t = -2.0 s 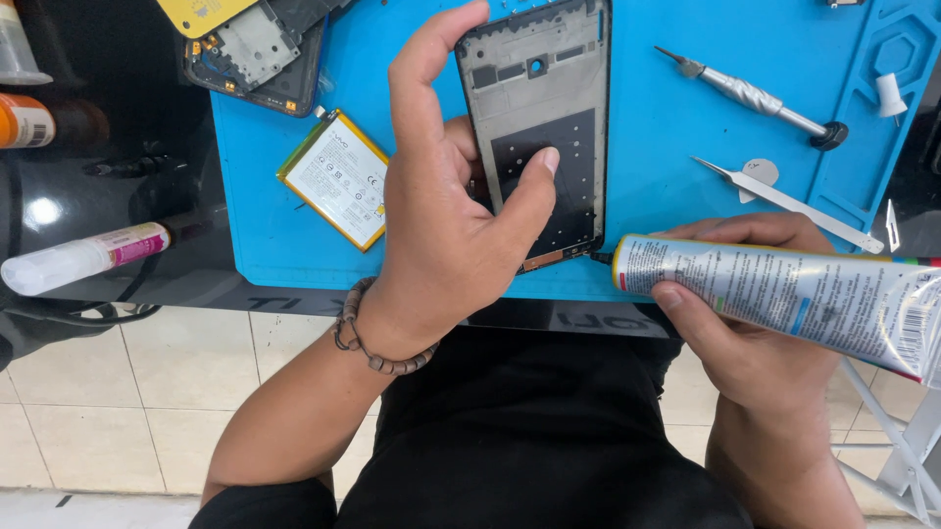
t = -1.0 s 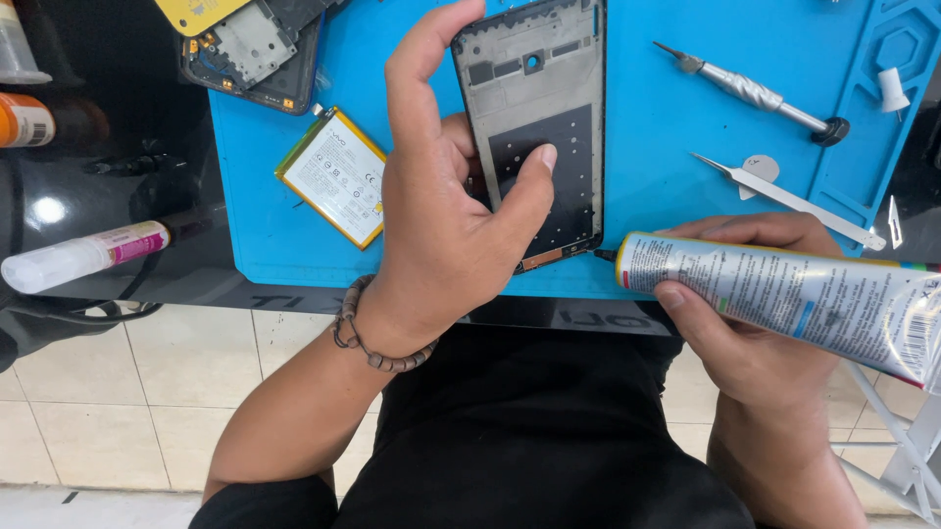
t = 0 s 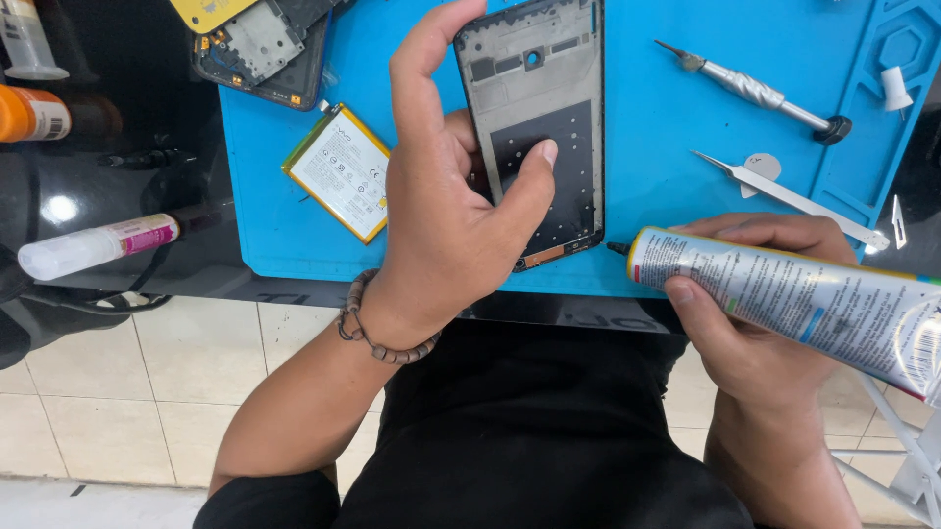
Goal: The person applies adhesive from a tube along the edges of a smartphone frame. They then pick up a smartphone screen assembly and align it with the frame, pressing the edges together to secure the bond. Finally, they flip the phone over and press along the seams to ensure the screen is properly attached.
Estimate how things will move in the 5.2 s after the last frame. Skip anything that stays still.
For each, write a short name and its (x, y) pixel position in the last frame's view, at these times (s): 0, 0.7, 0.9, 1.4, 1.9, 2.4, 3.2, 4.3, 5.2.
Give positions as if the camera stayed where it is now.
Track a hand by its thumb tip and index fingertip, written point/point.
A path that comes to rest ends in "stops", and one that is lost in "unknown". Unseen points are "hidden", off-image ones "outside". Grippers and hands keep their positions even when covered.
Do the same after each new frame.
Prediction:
smartphone frame: (535, 128) (547, 128) (557, 117) (567, 126) (564, 126) stops
adhesive tube: (787, 297) (904, 283) (905, 292) (805, 329) (776, 314) (776, 315) (778, 317) (783, 319) (913, 292)
left hand: (554, 144)/(479, 28) (564, 142)/(496, 16) (560, 133)/(460, 43) (567, 144)/(485, 47) (565, 142)/(480, 52) (563, 143)/(477, 55) (563, 142)/(477, 56) (563, 144)/(477, 53) (561, 142)/(458, 41)
right hand: (671, 272)/(747, 239) (886, 302)/(884, 228) (857, 308)/(879, 232) (668, 313)/(731, 265) (642, 302)/(700, 254) (644, 300)/(698, 253) (647, 293)/(700, 254) (654, 294)/(704, 255) (902, 321)/(877, 244)

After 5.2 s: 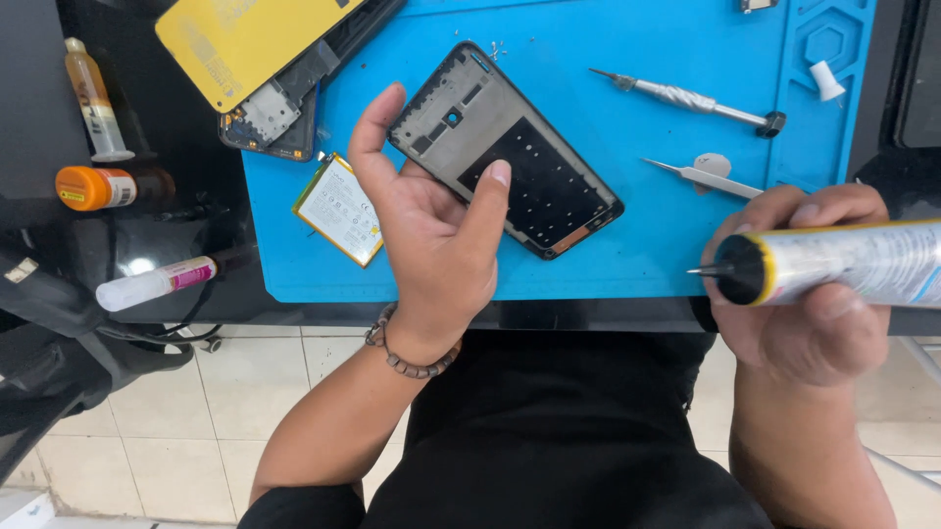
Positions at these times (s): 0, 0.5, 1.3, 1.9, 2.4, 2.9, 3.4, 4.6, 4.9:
smartphone frame: (506, 150) (566, 229) (599, 231) (564, 227) (564, 227) (554, 263) (567, 263) stops
adhesive tube: (838, 264) (940, 251) outside (902, 234) (918, 256) (856, 318) (823, 296) stops
left hand: (496, 164)/(403, 96) (564, 245)/(613, 168) (609, 233)/(654, 136) (496, 292)/(458, 161) (495, 278)/(487, 175) (505, 342)/(452, 224) (542, 362)/(495, 214) stops
right hand: (826, 292)/(807, 224) outside/(937, 213) outside/(938, 210) (856, 276)/(865, 179) (848, 289)/(862, 199) (719, 291)/(788, 228) (701, 272)/(749, 215) (693, 264)/(734, 216) (697, 262)/(735, 218)

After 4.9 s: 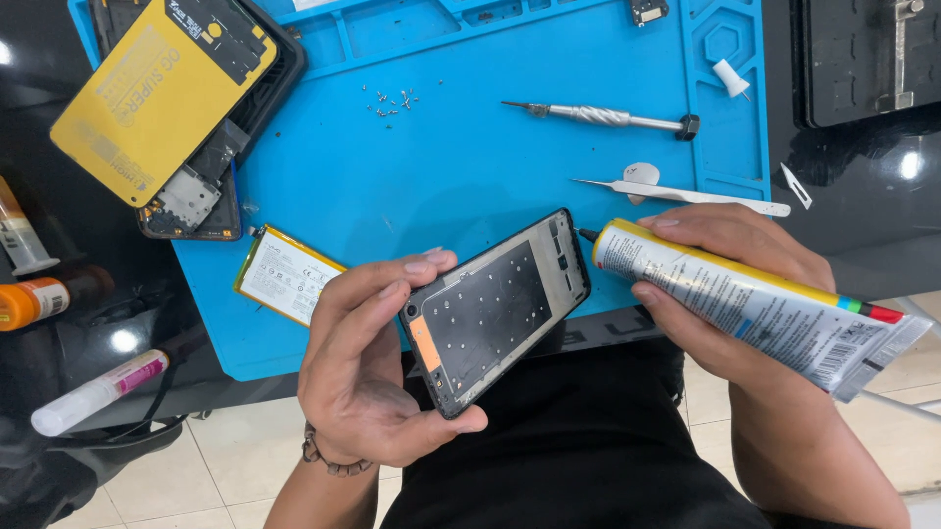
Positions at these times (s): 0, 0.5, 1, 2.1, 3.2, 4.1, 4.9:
adhesive tube: (750, 303) (753, 304) (756, 306) (764, 310) (766, 317) (768, 323) (815, 264)
left hand: (479, 420)/(401, 291) (478, 417)/(400, 291) (478, 420)/(399, 292) (480, 419)/(398, 293) (480, 420)/(399, 294) (483, 420)/(400, 292) (438, 394)/(363, 254)
right hand: (631, 283)/(656, 235) (634, 284)/(659, 241) (638, 289)/(661, 244) (641, 288)/(660, 250) (648, 302)/(665, 257) (649, 305)/(666, 264) (797, 297)/(793, 215)

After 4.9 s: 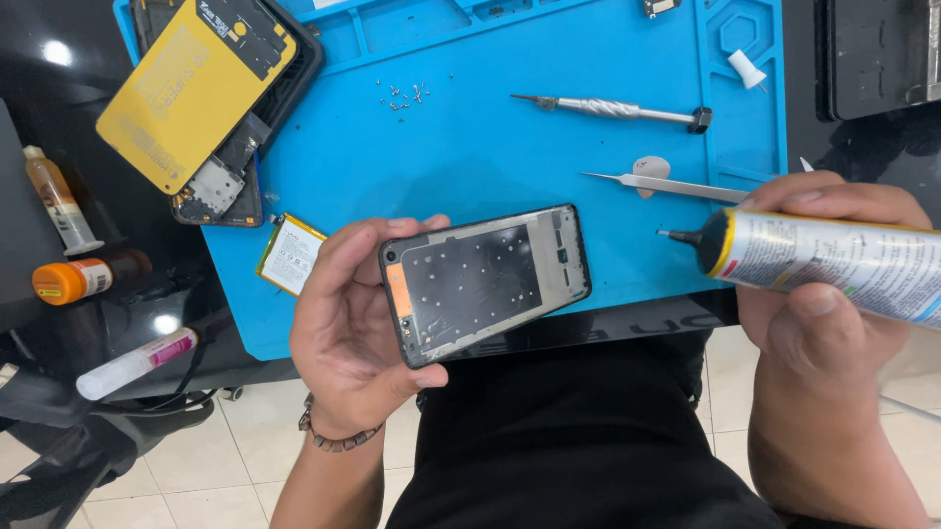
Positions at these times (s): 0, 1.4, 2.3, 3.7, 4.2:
smartphone frame: (485, 282) (519, 270) stops
adhesive tube: (826, 259) hidden hidden (659, 312) (619, 340)
white tube cap: (745, 69) (745, 69) hidden outside hidden
left hand: (435, 373)/(366, 237) (343, 319)/(338, 309) (739, 66)/(747, 79) (512, 367)/(513, 360) (538, 379)/(496, 383)
right hand: (805, 291)/(807, 208) outside outside (580, 371)/(603, 258) (582, 337)/(588, 275)

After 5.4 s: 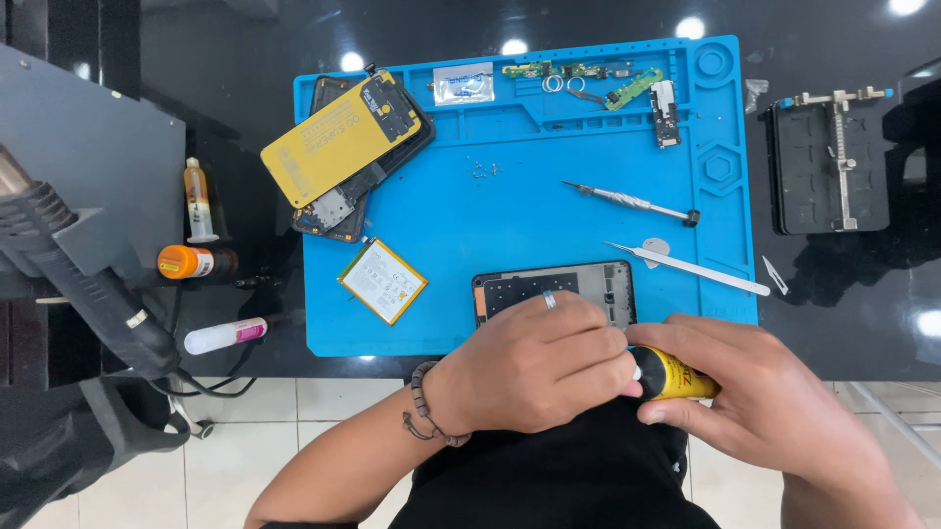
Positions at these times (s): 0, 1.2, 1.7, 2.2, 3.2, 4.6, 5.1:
smartphone frame: (554, 287) (554, 287) (554, 287) (554, 287) (554, 287) (570, 295) (521, 268)
adhesive tube: (679, 376) hidden (908, 304) (908, 304) hidden hidden hidden
white tube cap: (637, 373) hidden (872, 301) stops
yellow-backed screen assembly: (341, 140) (360, 127) (349, 130) (435, 137) (808, 285) (798, 263) (760, 255)
left hand: (638, 377)/(608, 372) (357, 178)/(310, 94) (352, 176)/(307, 95) (437, 197)/(360, 144) (485, 357)/(468, 277) (582, 334)/(564, 236) (526, 318)/(502, 211)

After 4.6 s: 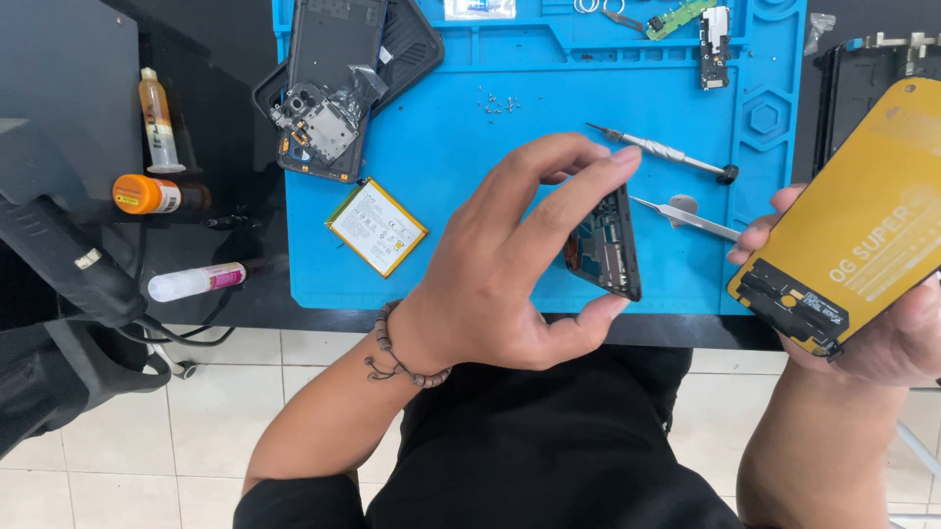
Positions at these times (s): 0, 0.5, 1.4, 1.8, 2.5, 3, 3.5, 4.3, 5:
smartphone frame: (606, 242) (548, 208) (521, 201) (516, 200) (502, 202) (494, 199) (489, 196) (491, 189) (515, 184)
yellow-backed screen assembly: (860, 217) (827, 205) (628, 181) (615, 187) (588, 195) (584, 198) (573, 201) (568, 204) (568, 215)
left hand: (621, 287)/(624, 165) (559, 266)/(545, 132) (529, 250)/(497, 99) (527, 251)/(494, 99) (527, 258)/(494, 105) (523, 260)/(493, 108) (520, 266)/(488, 116) (524, 267)/(487, 121) (527, 272)/(498, 128)
right hand: (915, 293)/(822, 184) (822, 285)/(777, 159) (608, 281)/(678, 148) (594, 288)/(664, 151) (581, 284)/(643, 157) (581, 284)/(633, 159) (575, 277)/(617, 161) (569, 277)/(604, 161) (567, 281)/(606, 166)

